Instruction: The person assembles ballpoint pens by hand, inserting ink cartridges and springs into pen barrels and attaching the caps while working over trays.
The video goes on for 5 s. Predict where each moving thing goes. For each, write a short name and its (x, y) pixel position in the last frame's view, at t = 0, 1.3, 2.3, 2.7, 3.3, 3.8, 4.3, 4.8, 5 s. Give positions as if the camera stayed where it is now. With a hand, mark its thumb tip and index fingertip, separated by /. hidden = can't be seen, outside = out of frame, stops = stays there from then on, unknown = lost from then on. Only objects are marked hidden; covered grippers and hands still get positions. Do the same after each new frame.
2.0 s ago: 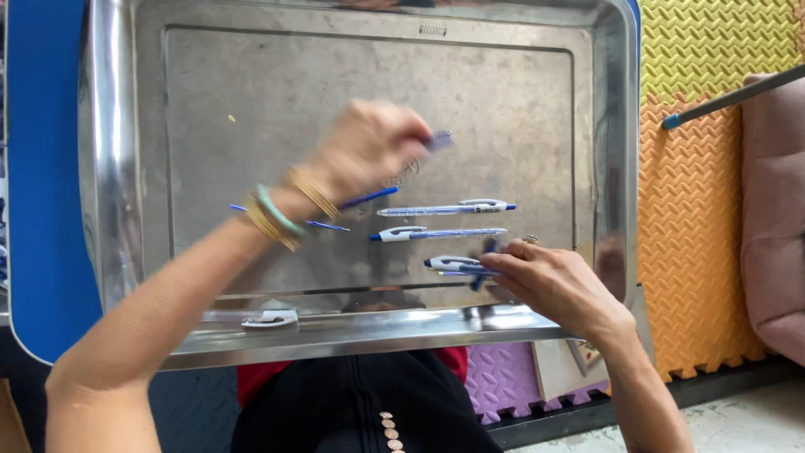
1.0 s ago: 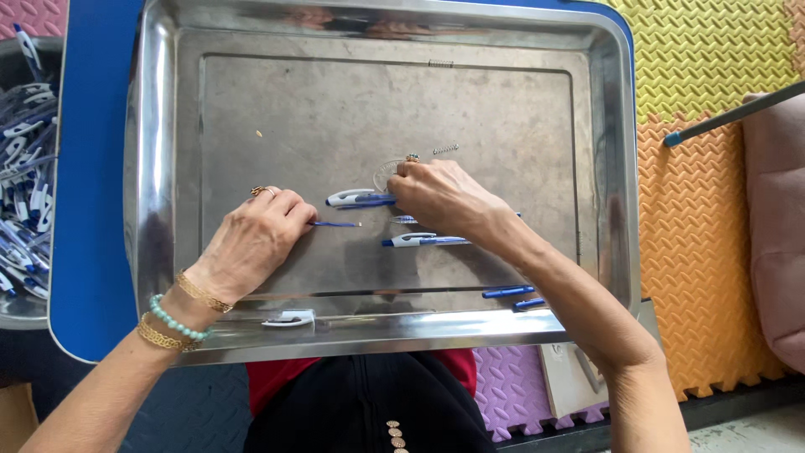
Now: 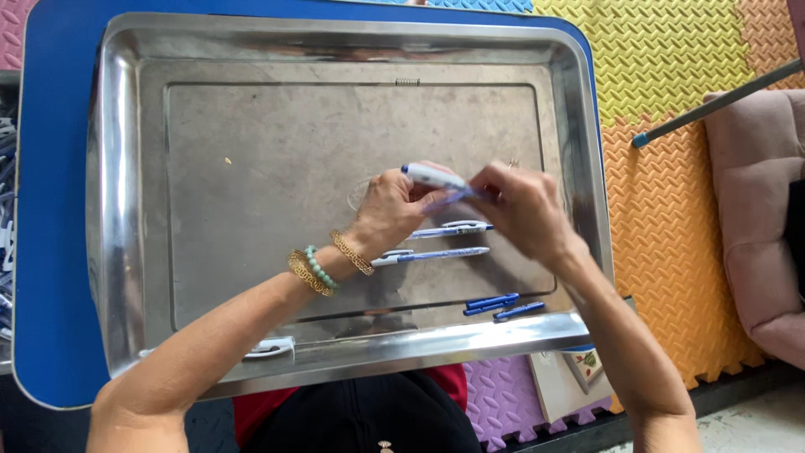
blue and white ballpoint pen: (465, 191) (513, 227) (492, 280) (504, 257) (529, 305) (543, 160) (568, 264) (559, 145) (562, 145)
blue and white ballpoint pen: (434, 230) (377, 231) (384, 265) (385, 268) (377, 261) (377, 289) (359, 265) (335, 220) (323, 172)
thin blue ink cartridge: (440, 201) (476, 89) stops
blue plastic pen plunger: hidden hidden hidden hidden hidden (463, 225) (493, 259) stops
thin blue ink cartridge: hidden hidden hidden hidden hidden hidden (423, 223) (474, 177) (482, 167)
left hand: (454, 195)/(452, 183) (374, 227)/(399, 214) (390, 260)/(406, 225) (388, 264)/(410, 233) (381, 263)/(398, 227) (381, 287)/(407, 254) (362, 268)/(387, 235) (346, 218)/(362, 210) (341, 185)/(353, 186)
right hand: (470, 195)/(474, 188) (449, 227)/(460, 221) (415, 255)/(432, 253) (436, 247)/(452, 248) (448, 249)/(434, 260) (509, 176)/(491, 207) (521, 264)/(523, 258) (525, 158)/(518, 176) (534, 146)/(533, 160)

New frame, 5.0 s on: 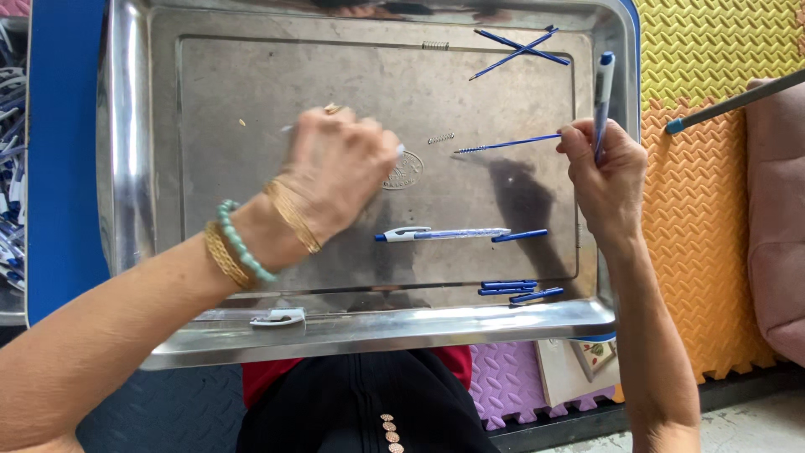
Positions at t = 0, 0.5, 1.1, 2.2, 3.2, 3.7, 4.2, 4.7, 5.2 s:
blue and white ballpoint pen: (600, 123) (574, 111) (638, 88) (475, 32) (487, 209) (462, 249) (551, 246) (528, 250) (499, 300)
blue and white ballpoint pen: (342, 140) (416, 135) (467, 47) (233, 316) stops
blue and white ballpoint pen: (443, 234) (443, 234) (443, 234) (443, 234) (438, 231) (402, 212) (400, 252) (408, 261) (406, 267)
thin blue ink cartridge: (509, 143) (483, 148) (543, 113) (540, 85) stops
small metal spring: (440, 140) (440, 140) (440, 140) (438, 144) (395, 48) stops
left hand: (359, 155)/(372, 157) (427, 169)/(417, 145) (474, 65)/(482, 49) (406, 190)/(423, 153) (421, 224)/(420, 222) (429, 207)/(409, 155) (415, 242)/(429, 208) (424, 264)/(439, 221) (426, 263)/(434, 226)
right hand: (569, 123)/(566, 138) (540, 130)/(536, 143) (603, 100)/(594, 129) (468, 45)/(474, 34) (482, 216)/(484, 216) (428, 259)/(432, 252) (471, 233)/(470, 234) (427, 251)/(438, 239) (423, 258)/(432, 262)

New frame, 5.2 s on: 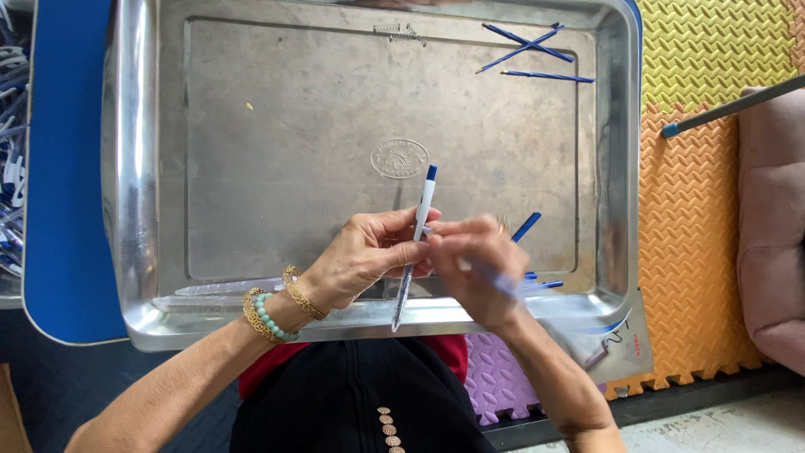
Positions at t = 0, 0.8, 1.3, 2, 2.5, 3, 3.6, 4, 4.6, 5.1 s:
blue and white ballpoint pen: (503, 284) (511, 170) (595, 157) (513, 198) (603, 138) (588, 88) (596, 65) (577, 147) (583, 184) (599, 182)
blue and white ballpoint pen: (414, 248) (422, 266) (391, 276) (413, 179) (346, 101) (413, 75) (373, 232) (338, 146) (240, 290) (240, 290)
thin blue ink cartridge: hidden hidden (532, 214) (520, 174) (512, 147) (504, 107) (533, 82) (536, 87) stops
left hand: (431, 249)/(438, 214) (442, 274)/(459, 232) (413, 276)/(430, 238) (442, 202)/(446, 200) (395, 111)/(362, 124) (440, 92)/(435, 79) (407, 242)/(390, 239) (369, 158)/(371, 138) (65, 227)/outside (133, 246)/(69, 204)
right hand: (428, 243)/(438, 247) (465, 195)/(468, 200) (557, 187)/(558, 209) (475, 202)/(443, 207) (548, 148)/(540, 161) (539, 101)/(538, 125) (577, 69)/(573, 58) (544, 149)/(534, 144) (549, 168)/(531, 171) (567, 160)/(552, 166)

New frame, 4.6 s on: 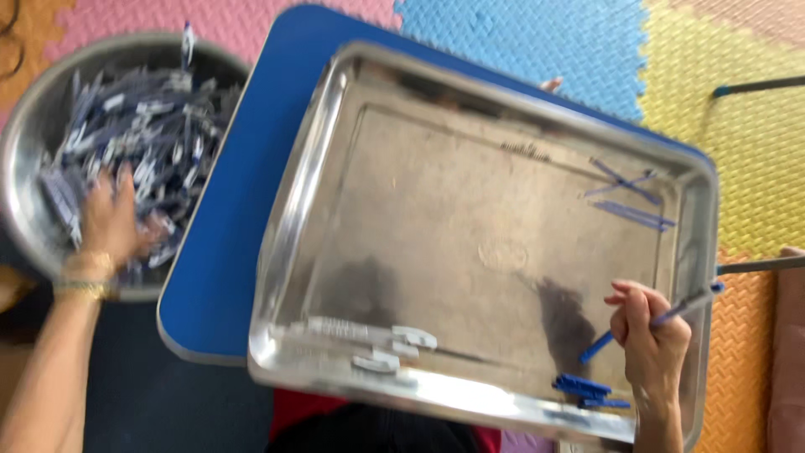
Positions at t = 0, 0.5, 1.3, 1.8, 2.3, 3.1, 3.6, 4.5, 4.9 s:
blue and white ballpoint pen: (667, 315) (676, 314) (675, 305) (660, 306) (628, 305) (616, 312) (402, 335) (452, 263) (473, 264)
bunch of ballpoint pens: hidden hidden (111, 173) (147, 235) (216, 239) (244, 227) (222, 323) (248, 214) (243, 223)
blue and white ballpoint pen: hidden hidden hidden hidden hidden hidden (320, 239) (411, 231) (437, 233)
left hand: (172, 223)/(134, 169) (201, 248)/(165, 197) (122, 191)/(104, 210) (181, 216)/(191, 219) (248, 230)/(223, 245) (261, 244)/(226, 255) (283, 327)/(294, 329) (237, 225)/(253, 178) (226, 213)/(270, 212)
right hand: (636, 291)/(614, 287) (647, 285)/(627, 285) (646, 279)/(625, 282) (626, 281)/(606, 284) (601, 285)/(589, 285) (608, 301)/(604, 294) (392, 287)/(404, 237) (414, 260)/(438, 308) (438, 257)/(456, 306)

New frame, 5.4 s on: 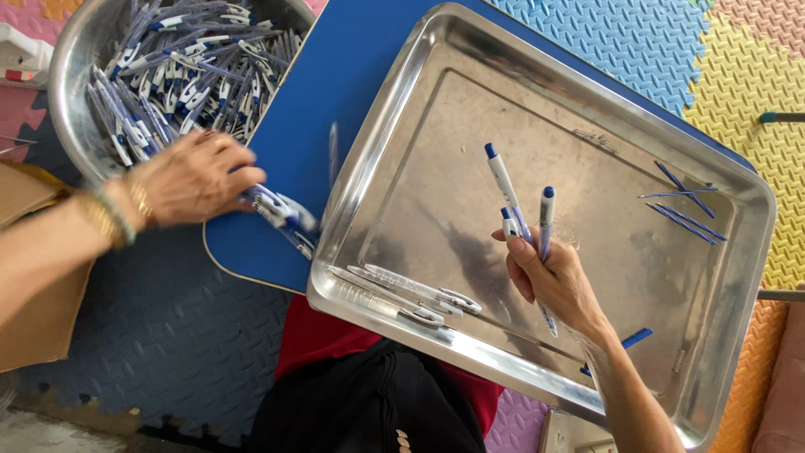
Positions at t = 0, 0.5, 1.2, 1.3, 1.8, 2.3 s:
blue and white ballpoint pen: (545, 239) (564, 247) (565, 245) (557, 247) (503, 256) (533, 227)
bunch of ballpoint pens: (258, 199) (193, 275) (318, 158) (324, 153) (346, 138) (346, 138)
blue and white ballpoint pen: (514, 205) (534, 213) (535, 215) (526, 216) (470, 225) (308, 184)
blue and white ballpoint pen: (530, 272) (546, 279) (547, 280) (542, 281) (500, 288) (513, 260)
left hand: (253, 203)/(250, 178) (182, 278)/(191, 266) (317, 180)/(309, 142) (318, 176)/(312, 141) (460, 207)/(468, 191) (324, 177)/(314, 160)
right hand: (513, 241)/(518, 281) (531, 245)/(534, 287) (534, 245)/(518, 266) (529, 245)/(517, 272) (475, 268)/(479, 296) (501, 234)/(487, 231)

